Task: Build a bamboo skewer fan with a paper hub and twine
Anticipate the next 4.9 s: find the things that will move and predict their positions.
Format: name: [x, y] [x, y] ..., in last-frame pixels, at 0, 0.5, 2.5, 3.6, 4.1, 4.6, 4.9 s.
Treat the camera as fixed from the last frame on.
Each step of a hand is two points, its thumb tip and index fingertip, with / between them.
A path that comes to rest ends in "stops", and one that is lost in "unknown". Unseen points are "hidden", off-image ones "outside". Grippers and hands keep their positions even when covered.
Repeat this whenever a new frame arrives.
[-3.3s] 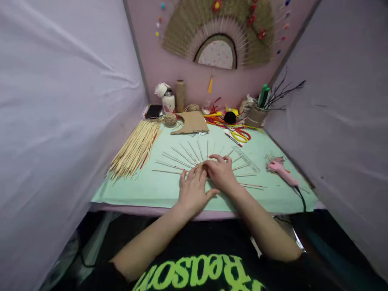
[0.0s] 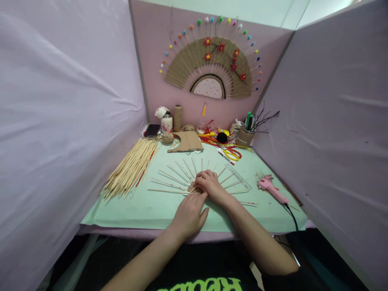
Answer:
floral paper-covered cardboard semicircle: hidden hidden hidden [188, 182] [175, 179] [170, 181] [171, 182]
left hand: [206, 208]/[209, 194] [206, 208]/[209, 196] [208, 214]/[210, 205] [189, 191]/[187, 168] [180, 189]/[165, 163] [170, 185]/[168, 167] [164, 182]/[172, 166]
right hand: [196, 186]/[195, 186] [232, 159]/[229, 156] unknown

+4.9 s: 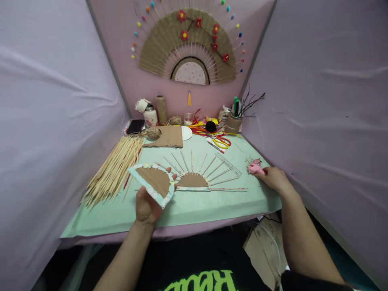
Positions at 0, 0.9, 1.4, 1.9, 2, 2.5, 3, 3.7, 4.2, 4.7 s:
floral paper-covered cardboard semicircle: [155, 181] [142, 185] stops
pink hot glue gun: [257, 169] [218, 173] [190, 184] [184, 183] [184, 183] [183, 182] [183, 181] [190, 174] [192, 171] [193, 170]
left hand: [146, 184]/[155, 165] [136, 190]/[143, 168] stops
right hand: [255, 173]/[261, 176] [232, 172]/[224, 177] [200, 183]/[201, 194] [196, 181]/[198, 192] [196, 181]/[199, 192] [196, 180]/[201, 191] [195, 179]/[200, 188] [197, 174]/[198, 179] [198, 172]/[200, 179] [198, 171]/[201, 178]

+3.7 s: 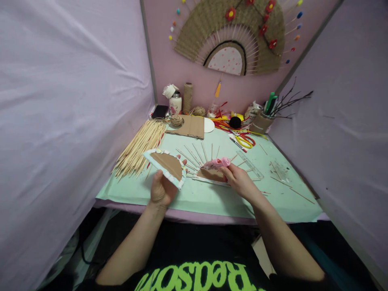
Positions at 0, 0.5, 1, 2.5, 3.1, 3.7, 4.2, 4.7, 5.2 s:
pink hot glue gun: [221, 164] [223, 162] [222, 162] [239, 163] [230, 159] [238, 162] [245, 166] [247, 167] [249, 168]
right hand: [220, 166]/[219, 172] [222, 165]/[221, 172] [222, 164]/[222, 172] [239, 165]/[233, 168] [230, 161]/[224, 163] [237, 164]/[235, 170] [245, 169]/[239, 170] [247, 171]/[242, 174] [249, 171]/[247, 179]

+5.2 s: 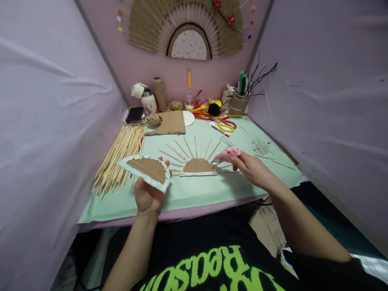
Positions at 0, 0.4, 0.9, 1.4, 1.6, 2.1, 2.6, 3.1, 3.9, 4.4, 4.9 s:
pink hot glue gun: [230, 154] [232, 156] [233, 159] [233, 162] [233, 163] [233, 162] [214, 161] [206, 162] [209, 160] [220, 155] [204, 155]
right hand: [229, 157]/[230, 164] [230, 159]/[231, 166] [232, 163]/[227, 166] [234, 166]/[233, 172] [234, 167]/[234, 173] [233, 167]/[232, 171] [214, 165]/[217, 169] [206, 167]/[209, 171] [210, 164]/[213, 171] [218, 159]/[222, 163] [206, 159]/[207, 163]

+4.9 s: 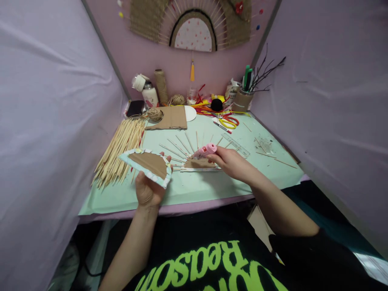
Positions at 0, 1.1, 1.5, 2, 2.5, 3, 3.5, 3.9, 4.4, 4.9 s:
floral paper-covered cardboard semicircle: [149, 165] [167, 160] [206, 157] [208, 160] [207, 162] [199, 162] stops
pink hot glue gun: [207, 150] [244, 140] [268, 142] [271, 145] stops
left hand: [143, 169]/[151, 152] [174, 171]/[161, 148] [200, 167]/[205, 143] [200, 169]/[205, 145] [199, 171]/[206, 147] [180, 170]/[183, 155] [185, 171]/[187, 163] [189, 169]/[192, 160] [192, 167]/[194, 163] [192, 168]/[194, 168]
right hand: [208, 155]/[209, 158] [242, 145]/[241, 143] [267, 143]/[270, 141] [225, 158]/[222, 147] [220, 161]/[215, 153] [213, 170]/[208, 157] [213, 170]/[208, 159] [213, 169]/[207, 160] [212, 169]/[206, 163] [206, 169]/[201, 168]

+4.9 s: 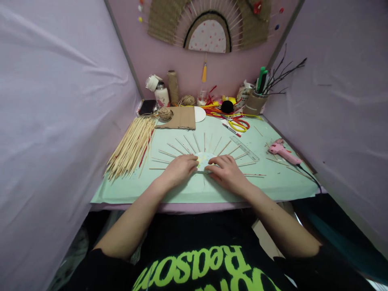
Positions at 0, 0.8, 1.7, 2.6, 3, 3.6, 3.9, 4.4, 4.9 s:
cardboard semicircle with radiating bamboo skewers: [205, 162] [205, 162] [205, 162] [205, 162] [203, 160] [198, 152] [189, 127] [188, 118] [189, 126]
floral paper-covered cardboard semicircle: [204, 162] [204, 162] [209, 162] [204, 161] [203, 160] [198, 155] [188, 129] [188, 121] [189, 129]
left hand: [197, 168]/[199, 168] [198, 168]/[199, 169] [200, 169]/[206, 162] [202, 173]/[206, 168] [205, 178]/[210, 170] [197, 159]/[196, 155] [182, 133]/[180, 127] [178, 125]/[181, 119] [177, 127]/[177, 124]
right hand: [211, 171]/[206, 169] [207, 165]/[207, 169] [221, 165]/[214, 161] [210, 167]/[205, 168] [207, 173]/[203, 152] [203, 167]/[203, 140] [237, 150]/[242, 154] [206, 131]/[200, 120] [202, 123]/[199, 123]

